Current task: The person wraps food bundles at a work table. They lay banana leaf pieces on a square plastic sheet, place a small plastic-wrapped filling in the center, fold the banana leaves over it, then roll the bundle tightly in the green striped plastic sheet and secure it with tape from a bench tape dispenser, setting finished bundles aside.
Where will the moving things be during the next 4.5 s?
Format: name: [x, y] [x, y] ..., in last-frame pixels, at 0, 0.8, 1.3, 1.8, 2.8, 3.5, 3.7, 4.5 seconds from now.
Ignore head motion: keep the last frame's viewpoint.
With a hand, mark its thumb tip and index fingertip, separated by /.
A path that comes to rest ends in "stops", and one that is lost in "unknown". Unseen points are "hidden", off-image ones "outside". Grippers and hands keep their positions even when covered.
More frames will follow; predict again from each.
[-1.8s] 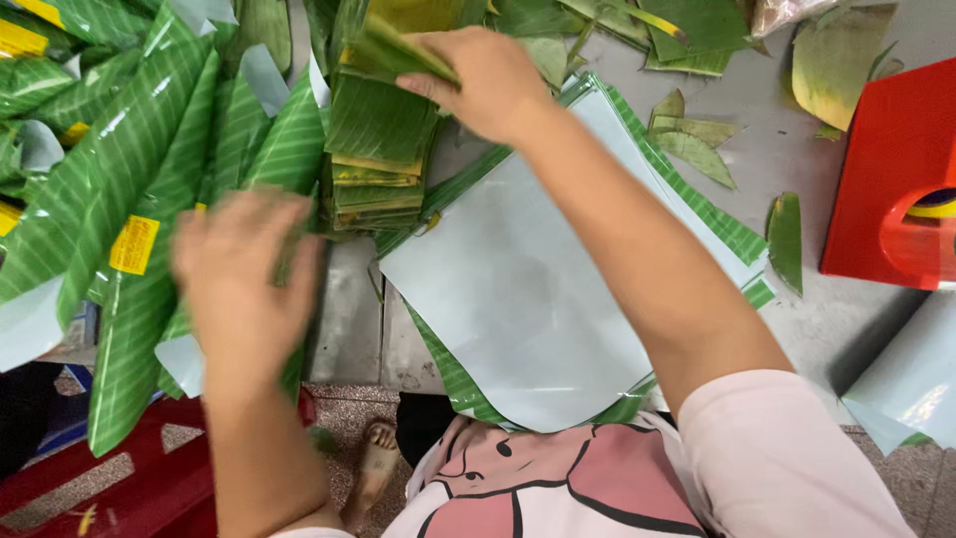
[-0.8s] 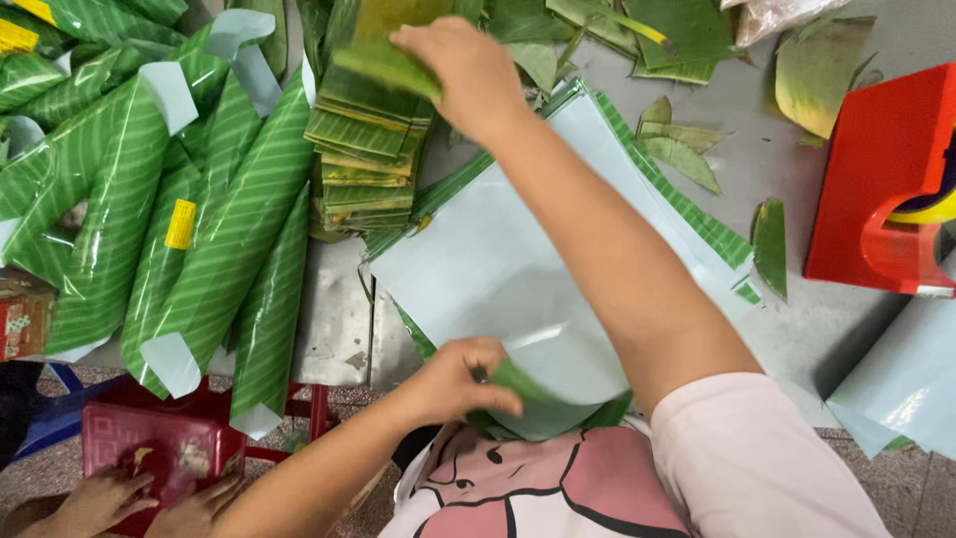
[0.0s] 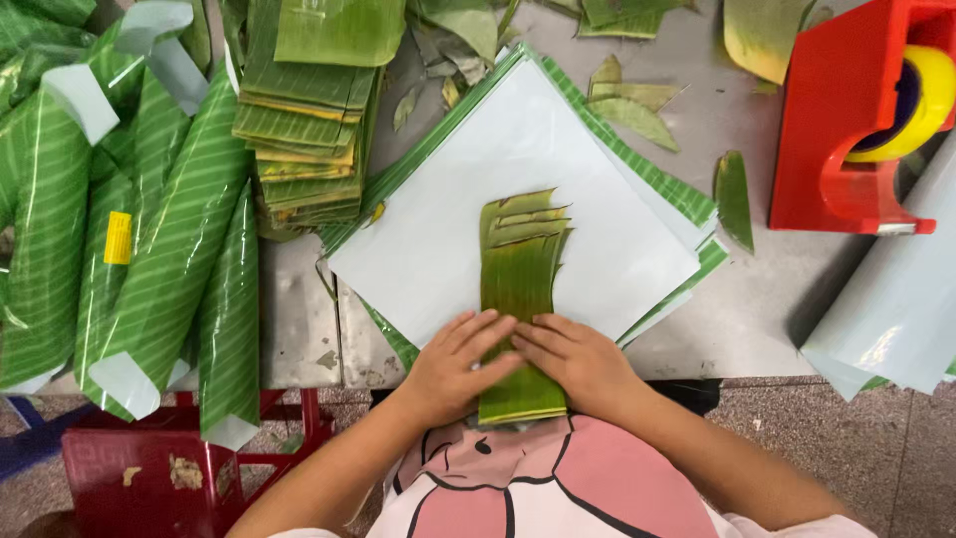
green striped plastic wrapping sheet: [515, 232] [510, 246] [515, 236] [515, 237] [517, 221] [516, 208] [513, 198] [574, 264]
bunch of banana leaf pieces: [523, 306] [513, 327] [522, 309] [522, 308] [521, 249] [523, 223] [526, 215] hidden
single banana leaf piece: [341, 27] [401, 69] [517, 311] [515, 309] [514, 256] [511, 230] [521, 221] hidden
plastic-wrapped filling: outside outside [670, 15] [640, 59] hidden hidden hidden hidden
left hand: [494, 381]/[518, 367] [493, 394]/[515, 370] [493, 394]/[513, 375] [494, 397]/[513, 377] [500, 349]/[505, 303] [507, 294]/[498, 264] [518, 297]/[502, 227] [534, 216]/[550, 193]
right hand: [539, 371]/[512, 338] [467, 165]/[445, 138] [635, 165]/[620, 116] [628, 100]/[657, 23] [532, 336]/[528, 292] [531, 320]/[534, 276] [526, 302]/[537, 251] [546, 228]/[572, 238]

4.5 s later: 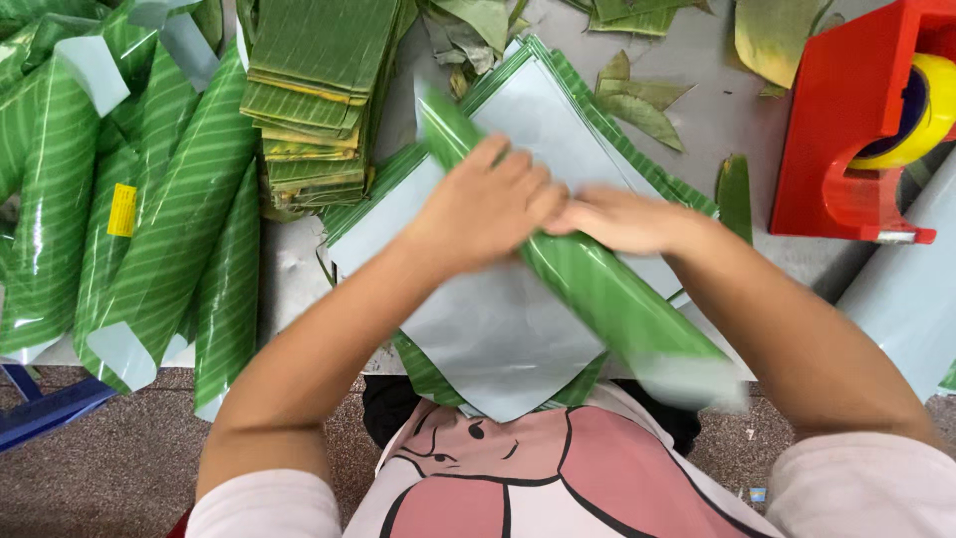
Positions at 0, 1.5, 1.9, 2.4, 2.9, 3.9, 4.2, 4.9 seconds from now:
green striped plastic wrapping sheet: [575, 262] [531, 248] [552, 250] [597, 277] hidden hidden hidden hidden
bunch of banana leaf pieces: hidden hidden hidden hidden [336, 35] [330, 31] [314, 31] [495, 200]
left hand: [537, 211]/[555, 188] [528, 316]/[525, 231] [543, 321]/[529, 221] [548, 289]/[544, 228] [334, 121]/[321, 41] [338, 64]/[314, 88] [293, 45]/[278, 67] [483, 375]/[503, 350]
right hand: [549, 225]/[575, 236] [779, 229]/[780, 248] [601, 320]/[607, 318] [635, 289]/[599, 271] [806, 240]/[830, 213] [521, 256]/[515, 244] [521, 251]/[516, 239] [515, 230]/[481, 205]

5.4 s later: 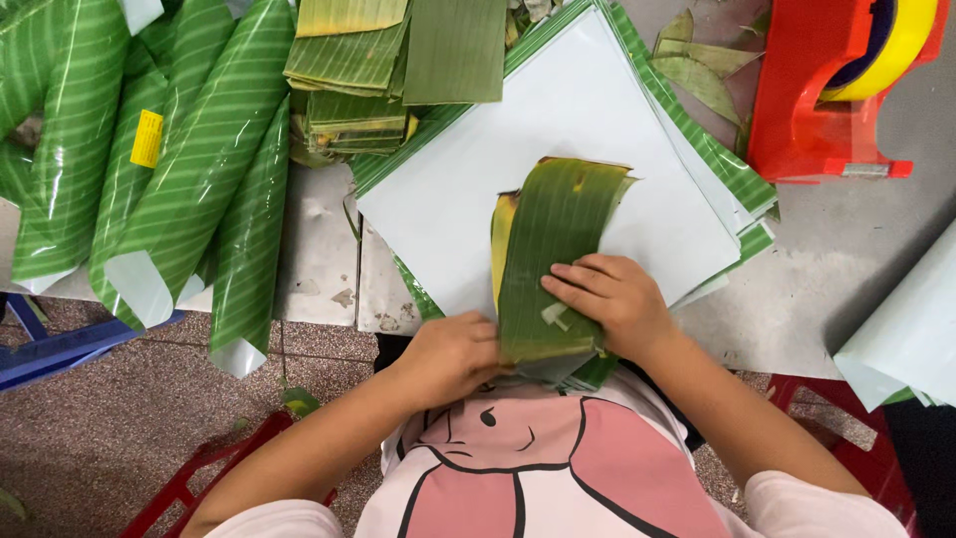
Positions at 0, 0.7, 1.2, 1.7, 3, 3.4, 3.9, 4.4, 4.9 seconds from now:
green striped plastic wrapping sheet: [545, 202] [548, 202] [539, 196] [540, 204] [552, 200] [541, 208] [552, 191] [552, 173] [552, 170]
bunch of banana leaf pieces: [556, 257] [548, 288] [552, 277] [562, 273] [575, 249] [572, 246] [559, 207] [573, 182] [571, 183]
single banana leaf piece: [456, 49] [456, 49] outside [431, 13] [565, 290] [561, 288] [560, 239] [598, 216] hidden
plastic-wrapped filling: hidden hidden hidden hidden hidden outside [542, 289] hidden hidden
left hand: [500, 377]/[516, 361] [505, 334]/[536, 319] [518, 338]/[537, 328] [516, 344]/[534, 332] [511, 349]/[542, 317] [511, 350]/[536, 317] [509, 332]/[536, 315] [537, 218]/[535, 169] [535, 269]/[539, 239]
right hand: [580, 305]/[551, 278] [520, 250]/[513, 177] [411, 26]/outside [516, 66]/[479, 24] outside [693, 1]/outside [568, 331]/[551, 270] [559, 296]/[562, 241] [560, 275]/[578, 217]

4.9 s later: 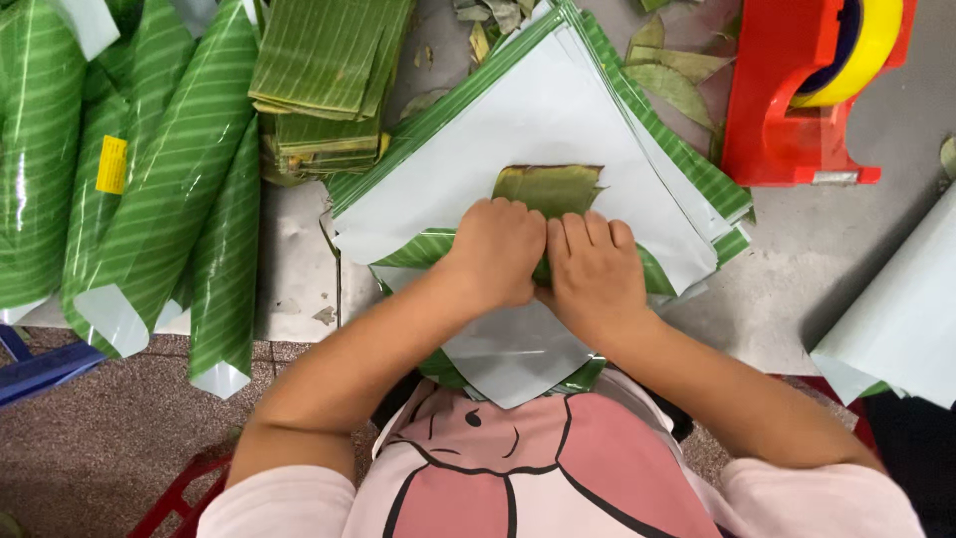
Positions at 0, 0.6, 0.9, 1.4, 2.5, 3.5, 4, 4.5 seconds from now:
green striped plastic wrapping sheet: [526, 179] [531, 190] [538, 190] [561, 283] [551, 236] [679, 229] [898, 293] [898, 293]
green striped plastic wrapping sheet: [512, 351] [512, 351] [512, 351] [512, 351] [512, 351] [512, 351] [519, 219] [513, 217]
bunch of banana leaf pieces: [329, 54] [329, 54] [329, 54] [329, 54] [329, 54] [329, 54] [329, 54] [314, 25]
left hand: [516, 275]/[518, 245] [520, 233]/[523, 186] [518, 219]/[521, 151] [528, 242]/[556, 228] [517, 319]/[526, 228] [546, 307]/[555, 255] [492, 407]/[504, 392] [504, 369]/[503, 345]
right hand: [540, 280]/[555, 223] [543, 268]/[547, 205] [548, 227]/[547, 173] [565, 288]/[588, 280] [812, 206]/[805, 219] [662, 293]/[666, 253] [699, 193]/[723, 163] [327, 36]/outside

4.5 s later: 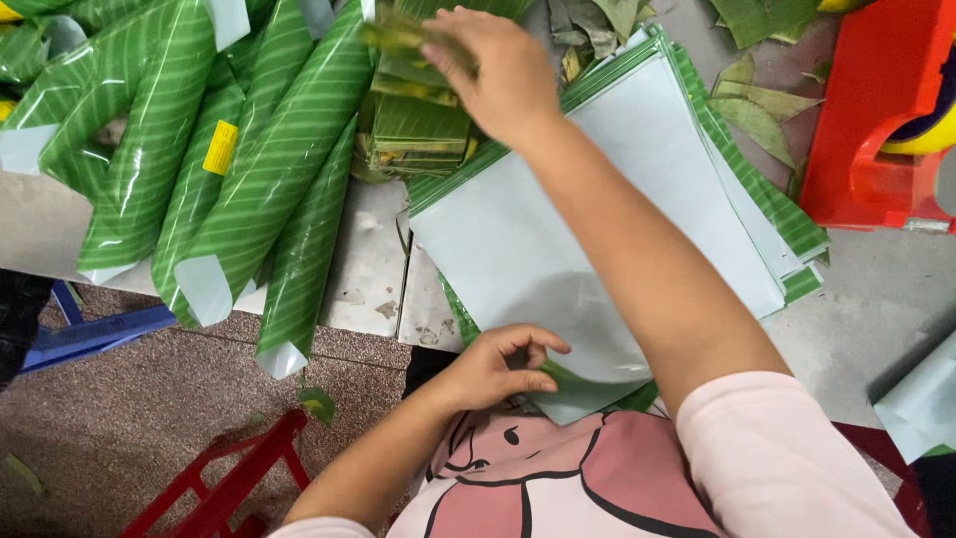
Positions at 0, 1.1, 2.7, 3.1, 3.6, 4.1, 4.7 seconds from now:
green striped plastic wrapping sheet: [583, 239] [580, 259] [598, 245] [595, 242] [600, 218] [597, 213] [602, 207]
bunch of banana leaf pieces: [418, 42] [551, 45] [587, 305] [589, 285] [605, 232] [609, 216] [617, 199]
plastic-wrapped filling: hidden hidden [810, 20] [560, 330] hidden hidden hidden
left hand: [552, 388]/[552, 364] [525, 374]/[547, 362] [531, 392]/[575, 371] [544, 386]/[564, 375] [591, 283]/[583, 271] [570, 310]/[575, 280] [585, 274]/[594, 236]
right hand: [425, 52]/[435, 16] [544, 44]/[540, 1] [774, 96]/[771, 31] [577, 363]/[575, 309] [596, 350]/[603, 305] [594, 315]/[612, 270] [591, 307]/[616, 268]

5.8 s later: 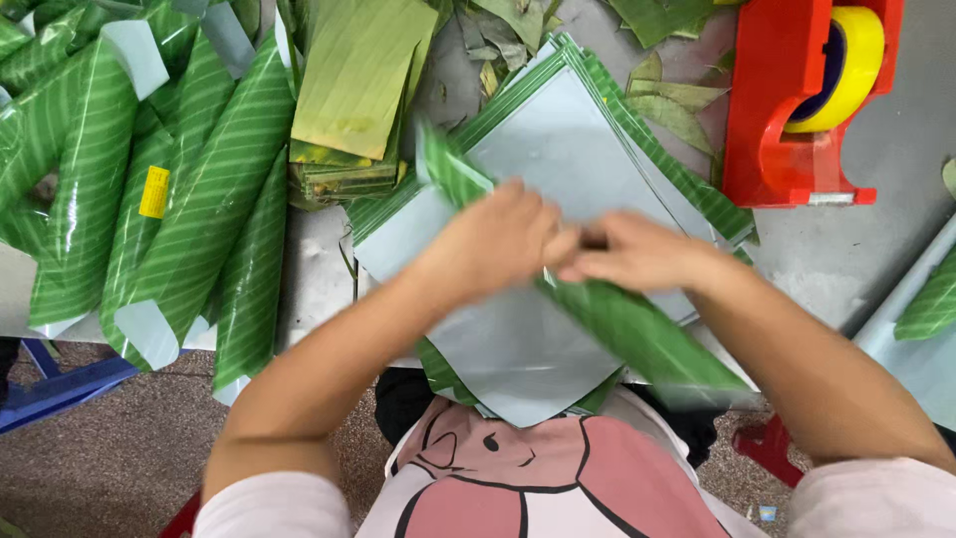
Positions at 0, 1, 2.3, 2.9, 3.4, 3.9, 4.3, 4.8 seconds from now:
green striped plastic wrapping sheet: [575, 284] [555, 240] hidden hidden hidden hidden hidden hidden
bunch of green striped rolled bundles: [202, 202] [202, 202] [202, 202] [254, 215] [662, 196] [953, 187] stops
green striped plastic wrapping sheet: [530, 269] [530, 269] [530, 269] [530, 269] [530, 269] [530, 269] [580, 186] [587, 194]
bunch of banana leaf pieces: [358, 78] [358, 78] [358, 78] [358, 78] [358, 78] [358, 78] [358, 78] outside
left hand: [544, 248]/[562, 226] [540, 317]/[543, 244] [114, 190]/[68, 165] [267, 278]/[241, 243] [520, 358]/[500, 242] [578, 383]/[585, 366] [543, 387]/[556, 369] [568, 350]/[549, 341]
right hand: [571, 275]/[590, 274] [821, 226]/[820, 241] [805, 258]/[800, 225] [287, 273]/[301, 220] [517, 381]/[491, 335] [730, 245]/[766, 205] [447, 123]/[437, 42] [451, 43]/[446, 23]

